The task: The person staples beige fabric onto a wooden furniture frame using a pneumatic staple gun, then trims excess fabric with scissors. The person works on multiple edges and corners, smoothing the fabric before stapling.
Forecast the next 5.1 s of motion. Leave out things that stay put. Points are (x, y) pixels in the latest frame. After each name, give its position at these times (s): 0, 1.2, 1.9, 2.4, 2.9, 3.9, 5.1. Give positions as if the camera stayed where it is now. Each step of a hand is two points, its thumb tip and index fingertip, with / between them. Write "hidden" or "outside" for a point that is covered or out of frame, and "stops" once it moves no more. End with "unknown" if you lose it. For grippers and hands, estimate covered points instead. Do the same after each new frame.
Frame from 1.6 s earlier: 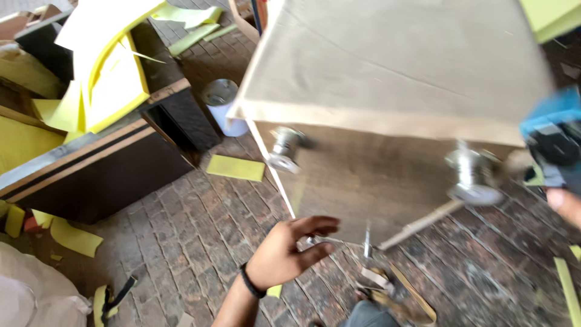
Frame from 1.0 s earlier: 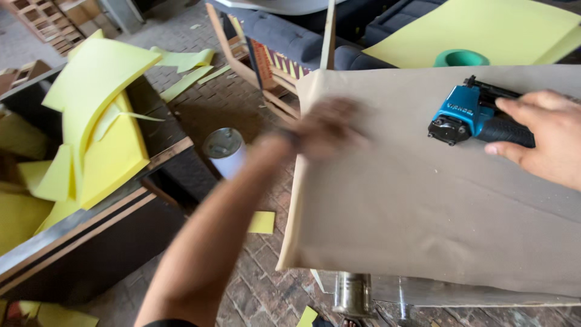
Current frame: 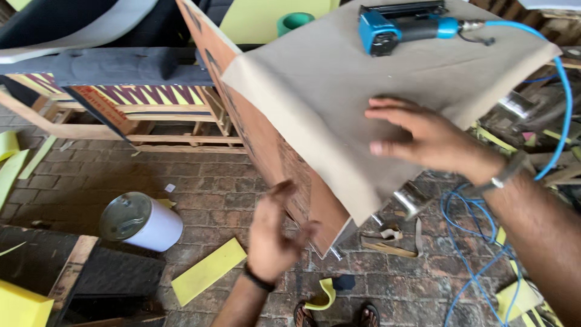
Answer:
blue pneumatic staple gun: (399, 29) (399, 29) (399, 29) (411, 32) (448, 103) (436, 193) (547, 174)
beige fabric sheet: (372, 95) (362, 100) (384, 94) (421, 78) (431, 60) (429, 82) (397, 68)
left hand: (313, 218)/(292, 185) (329, 191)/(332, 190) (371, 164)/(366, 127) (383, 171)/(374, 120) (377, 170)/(383, 111) (336, 165)/(392, 114) (453, 77)/(436, 44)
right hand: (365, 156)/(357, 111) (356, 192)/(355, 185) (358, 199)/(361, 204) (391, 69)/(405, 12) (440, 134)/(425, 92) (426, 204)/(405, 173) (502, 203)/(512, 203)

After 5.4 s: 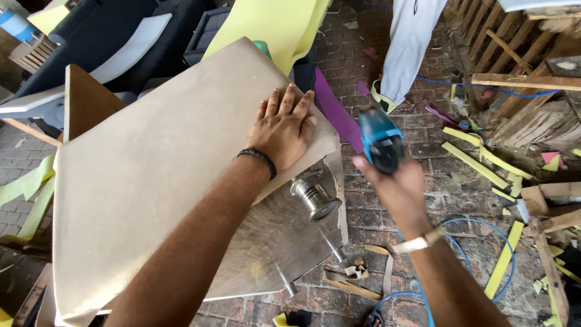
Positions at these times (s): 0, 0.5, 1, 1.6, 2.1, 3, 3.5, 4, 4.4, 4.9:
blue pneumatic staple gun: (381, 141) (349, 126) (373, 163) (369, 177) (363, 180) (356, 184) (373, 218) (335, 218) (335, 204) (316, 216)
beige fabric sheet: (186, 163) (189, 156) (189, 156) (185, 154) (189, 149) (195, 144) (197, 143) (193, 144) (194, 144) (201, 133)
left hand: (313, 119)/(308, 91) (327, 135)/(321, 109) (326, 150)/(326, 112) (324, 157)/(332, 108) (309, 132)/(306, 97) (299, 167)/(318, 123) (304, 170)/(328, 127) (303, 176)/(330, 129) (300, 180)/(331, 129) (256, 156)/(261, 120)
right hand: (356, 168)/(371, 159) (323, 147)/(331, 141) (351, 183)/(361, 174) (351, 200)/(358, 186) (344, 203)/(357, 199) (355, 202)/(364, 203) (354, 238)/(351, 210) (313, 238)/(315, 210) (315, 226)/(316, 207) (302, 236)/(311, 222)

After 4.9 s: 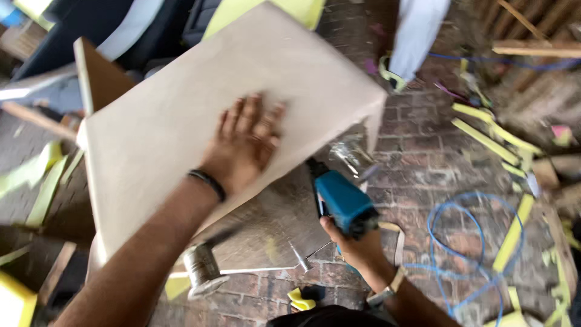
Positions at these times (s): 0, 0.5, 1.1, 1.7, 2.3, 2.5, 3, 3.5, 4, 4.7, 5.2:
blue pneumatic staple gun: (343, 200) (359, 193) (325, 212) (324, 224) (332, 214) (317, 221) (291, 236) (279, 241) (283, 245) (383, 260) outside
beige fabric sheet: (222, 118) (225, 109) (230, 105) (247, 106) (240, 110) (243, 108) (243, 116) (249, 112) (258, 117) (253, 124) (253, 124)
left hand: (280, 140)/(284, 103) (288, 177)/(308, 134) (280, 190)/(306, 128) (249, 197)/(268, 162) (257, 202)/(280, 162) (255, 209)/(281, 161) (215, 200)/(217, 155) (223, 215)/(229, 169) (168, 173)/(204, 162) (224, 200)/(230, 189) outside/(523, 293)
right hand: (327, 221)/(335, 207) (339, 216)/(346, 213) (313, 228)/(326, 237) (306, 241)/(316, 245) (314, 235)/(318, 221) (300, 243)/(312, 237) (284, 247)/(287, 251) (279, 257)/(276, 232) (282, 262)/(280, 230) (355, 279)/(360, 242) outside

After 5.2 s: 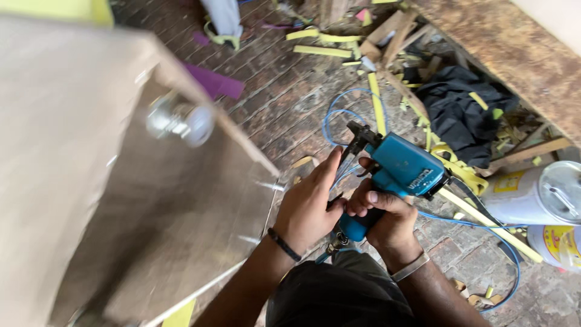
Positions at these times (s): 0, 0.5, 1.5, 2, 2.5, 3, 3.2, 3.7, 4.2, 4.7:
blue pneumatic staple gun: (386, 177) (415, 129) (236, 31) (167, 70) (88, 48) (44, 69) (53, 84) (64, 95) (67, 98) (59, 93)
left hand: (338, 201)/(334, 146) (369, 151)/(367, 107) (251, 81)/(235, 91) (202, 84)/(189, 93) (120, 52)/(112, 62) (79, 61)/(73, 75) (81, 70)/(80, 87) (84, 78)/(83, 94) (87, 82)/(81, 96) (76, 85)/(68, 96)
right hand: (371, 195)/(360, 162) (405, 143)/(386, 123) (253, 27)/(240, 37) (167, 73)/(168, 78) (98, 55)/(98, 59) (76, 74)/(80, 84) (80, 89)/(65, 90) (87, 110)/(90, 113) (87, 121)/(89, 123) (22, 80)/(13, 81)

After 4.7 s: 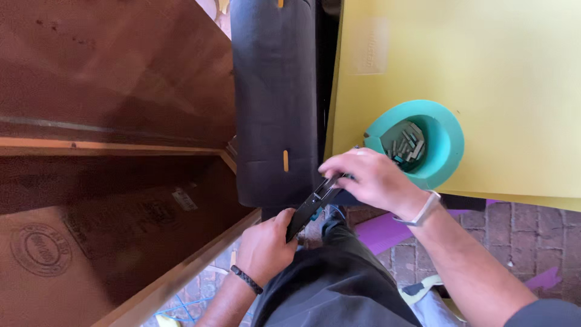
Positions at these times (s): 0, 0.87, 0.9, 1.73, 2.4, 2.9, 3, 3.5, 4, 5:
blue pneumatic staple gun: (315, 202) (313, 187) (313, 187) (309, 187) (255, 256) outside outside outside outside outside
strip of metal staples: (329, 184) (318, 170) (318, 171) (321, 171) hidden hidden hidden hidden hidden hidden
strip of metal staples: hidden hidden hidden (340, 162) (255, 239) hidden hidden hidden hidden hidden
left hand: (293, 237)/(293, 214) (285, 238)/(282, 216) (285, 239)/(282, 216) (283, 232)/(279, 218) (249, 299)/(243, 273) outside outside outside outside outside
right hand: (337, 184)/(332, 176) (393, 132)/(392, 129) (393, 132)/(393, 129) (347, 163)/(344, 155) (268, 235)/(255, 231) outside outside outside outside outside

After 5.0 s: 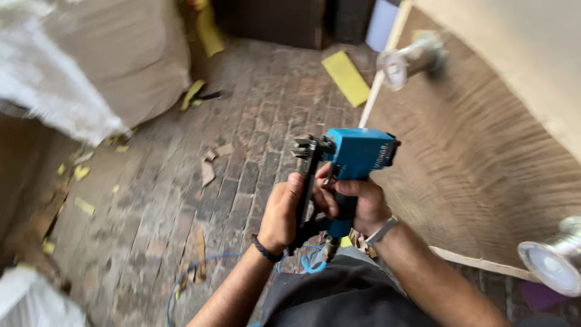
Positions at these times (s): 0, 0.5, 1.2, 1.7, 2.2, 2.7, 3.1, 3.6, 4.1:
blue pneumatic staple gun: (340, 173) (451, 176) (524, 242) (524, 216) (532, 215) (522, 213) (521, 218) (526, 202) (512, 219)
left hand: (294, 173)/(324, 211) (403, 141)/(388, 186) (514, 163)/(473, 203) outside outside outside outside outside outside
right hand: (344, 188)/(323, 178) (435, 195)/(413, 168) (481, 227)/(492, 211) (501, 213)/(532, 214) (511, 213)/(574, 214) (504, 213)/(546, 216) (500, 215)/(556, 218) (512, 204)/(567, 210) (498, 218)/(524, 222)

